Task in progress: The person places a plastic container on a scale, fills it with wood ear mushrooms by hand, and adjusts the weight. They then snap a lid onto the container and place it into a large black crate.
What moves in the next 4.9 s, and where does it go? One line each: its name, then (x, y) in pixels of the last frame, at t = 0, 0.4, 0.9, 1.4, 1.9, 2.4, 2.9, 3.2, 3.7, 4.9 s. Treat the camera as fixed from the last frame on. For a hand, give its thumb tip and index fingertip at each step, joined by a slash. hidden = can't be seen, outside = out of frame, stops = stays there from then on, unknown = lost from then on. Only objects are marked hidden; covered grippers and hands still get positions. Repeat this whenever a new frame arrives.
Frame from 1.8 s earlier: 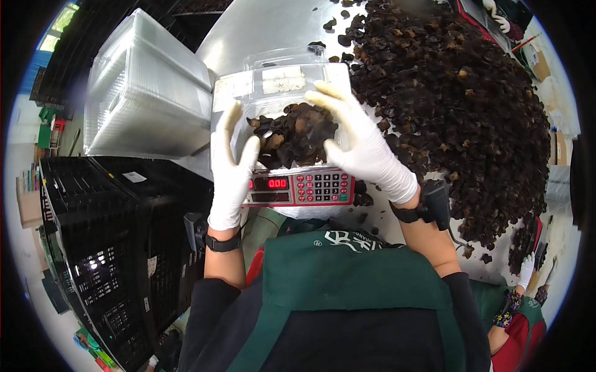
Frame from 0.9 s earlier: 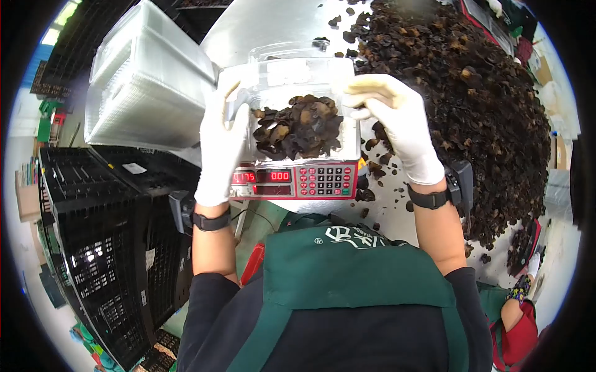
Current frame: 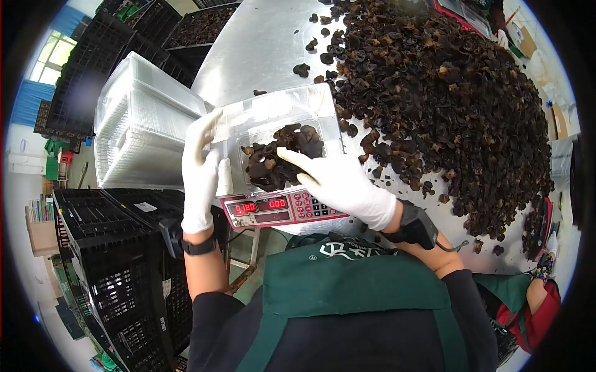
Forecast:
clear plastic clamshell container: (277, 149) (282, 155) (288, 152) (294, 154) (297, 161) (249, 233) (57, 300) (82, 264) (82, 264) hidden
left hand: (217, 148)/(219, 116) (240, 186)/(231, 160) (252, 196)/(241, 168) (260, 196)/(253, 171) (268, 207)/(254, 177) (179, 284)/(186, 236) (70, 341)/(57, 321) (82, 294)/(78, 288) (122, 161)/(124, 156) (289, 189)/(290, 163)
right hand: (305, 174)/(286, 150) (338, 170)/(336, 145) (335, 170)/(335, 136) (342, 170)/(339, 141) (345, 178)/(340, 150) (295, 225)/(284, 184) (277, 230)/(267, 210) (323, 210)/(309, 196) (353, 214)/(341, 201) (387, 164)/(390, 136)

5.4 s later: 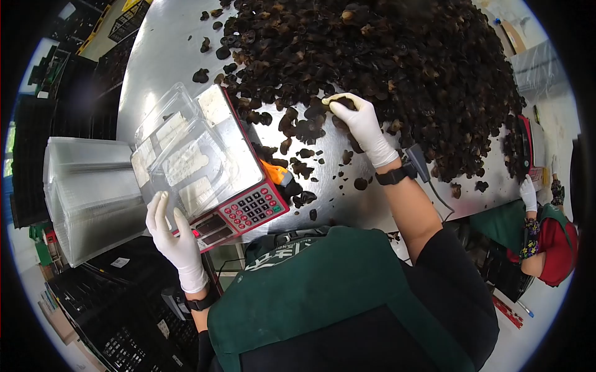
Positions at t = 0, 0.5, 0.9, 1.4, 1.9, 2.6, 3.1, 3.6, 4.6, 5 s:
clear plastic clamshell container: (188, 163) (186, 169) (170, 172) (180, 174) (196, 160) (194, 162) (194, 157) stops
handful of wood ear mushrooms: (343, 113) (278, 130) (192, 174) (201, 174) stops
left hand: (174, 212)/(163, 194) (181, 200)/(168, 180) (161, 185)/(156, 173) (158, 202)/(149, 191) (189, 156)/(183, 147) (178, 177)/(175, 164) (182, 192)/(174, 172) (185, 195)/(179, 175) (185, 199)/(178, 180) (181, 199)/(175, 181)
right hand: (331, 106)/(326, 105) (251, 121)/(236, 126) (180, 195)/(159, 180) (358, 140)/(351, 132) (425, 253)/(425, 250) (341, 148)/(336, 126) (331, 127)/(334, 124) (335, 131)/(331, 134) (315, 128)/(317, 106) (283, 127)/(277, 112)

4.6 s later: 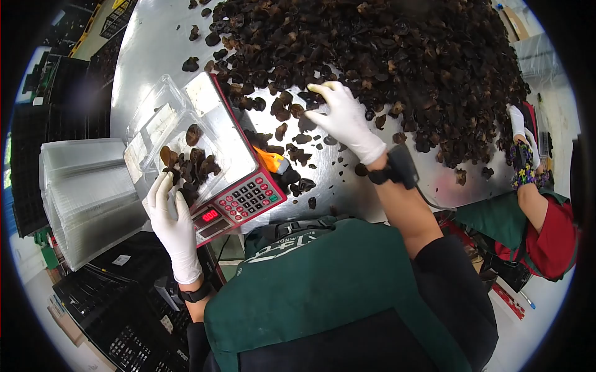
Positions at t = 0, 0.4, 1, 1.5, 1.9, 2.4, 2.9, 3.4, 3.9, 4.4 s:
handful of wood ear mushrooms: hidden hidden hidden hidden hidden hidden hidden (315, 66) (277, 75) (162, 145)
left hand: (177, 193)/(169, 175) (173, 194)/(165, 176) (174, 192)/(167, 172) (170, 191)/(164, 172) (167, 193)/(163, 175) (166, 191)/(161, 173) (168, 195)/(163, 179) (158, 199)/(151, 183) (168, 191)/(159, 173) (151, 172)/(140, 169)
right hand: (311, 112)/(313, 88) (277, 112)/(270, 96) (268, 78)/(261, 56) (306, 93)/(298, 60) (292, 75)/(293, 70) (303, 110)/(302, 57) (290, 89)/(286, 80) (301, 52)/(300, 54) (261, 47)/(243, 60) (139, 140)/(142, 149)

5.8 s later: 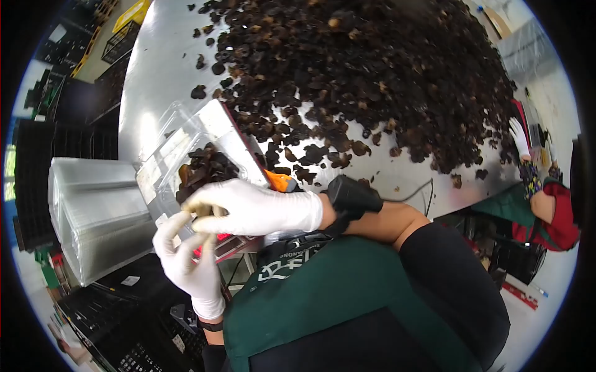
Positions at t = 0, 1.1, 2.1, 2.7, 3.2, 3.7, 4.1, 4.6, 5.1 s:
single wood ear mushroom piece: hidden hidden (333, 121) (315, 127) (432, 227) hidden hidden hidden hidden
left hand: (213, 231)/(204, 234) (252, 223)/(253, 214) (241, 222)/(244, 213) (240, 222)/(243, 212) (202, 202)/(206, 193) (204, 210)/(204, 199) (205, 216)/(204, 204) (205, 210)/(205, 198) (217, 212)/(215, 197)
right hand: (198, 228)/(194, 211) (322, 138)/(316, 126) (325, 128)/(330, 121) (313, 131)/(316, 125) (432, 228)/(431, 229) (383, 161)/(381, 151) (324, 159)/(329, 151) (382, 168)/(382, 162) (296, 207)/(288, 197)

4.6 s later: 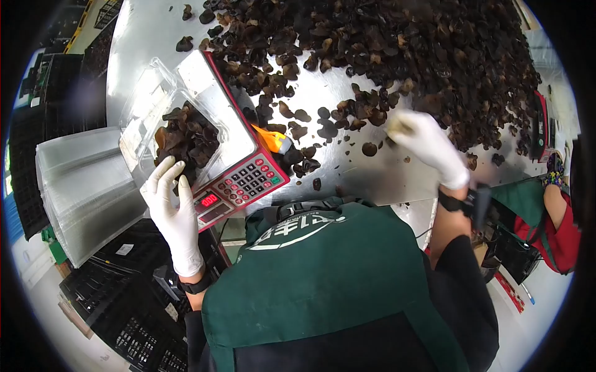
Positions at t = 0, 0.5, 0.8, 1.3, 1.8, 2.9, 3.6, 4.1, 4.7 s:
clear plastic clamshell container: (182, 130) (181, 132) (178, 131) (174, 127) (178, 126) (180, 131) (177, 133) (172, 135) (161, 154)
handful of wood ear mushrooms: hidden hidden hidden hidden hidden hidden hidden (340, 77) (160, 170)
left hand: (183, 179)/(181, 165) (195, 181)/(191, 165) (193, 190)/(188, 172) (183, 188)/(180, 171) (180, 184)/(178, 167) (180, 193)/(178, 177) (183, 191)/(181, 176) (171, 197)/(169, 185) (138, 222)/(129, 211)
right hand: (394, 135)/(394, 128) (290, 171)/(281, 159) (320, 126)/(310, 106) (283, 65)/(277, 53) (263, 58)/(261, 53) (330, 102)/(326, 82) (339, 74)/(342, 73) (334, 39)/(321, 45) (172, 181)/(156, 171)

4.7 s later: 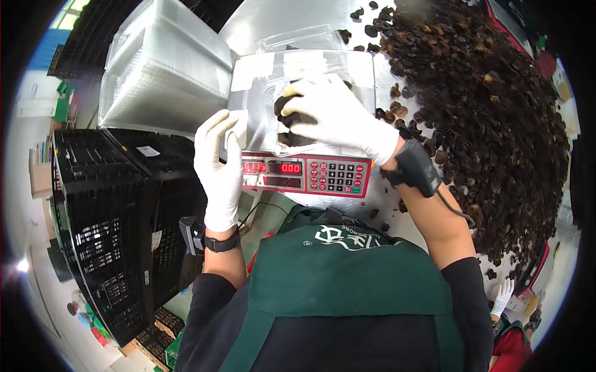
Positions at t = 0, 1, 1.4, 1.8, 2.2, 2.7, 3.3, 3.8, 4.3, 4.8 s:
clear plastic clamshell container: (307, 102) (311, 105) (319, 100) (311, 105) (312, 108) (307, 110) (198, 248) (55, 272) (65, 290) hidden
handful of wood ear mushrooms: (294, 113) (322, 107) (322, 107) (322, 107) hidden hidden hidden hidden hidden hidden
left hand: (232, 137)/(235, 120) (319, 127)/(317, 78) (316, 127)/(308, 71) (266, 58)/(251, 38) (245, 130)/(258, 108) (271, 142)/(264, 110) (147, 297)/(133, 201) (59, 304)/(50, 288) (76, 239)/(55, 220) (129, 82)/(127, 82)
right hand: (298, 130)/(289, 111) (429, 174)/(424, 167) (407, 162)/(403, 157) (389, 156)/(388, 157) (383, 123)/(379, 103) (361, 129)/(364, 99) (309, 198)/(299, 112) (277, 164)/(274, 120) (361, 175)/(346, 164) (474, 232)/(469, 230)

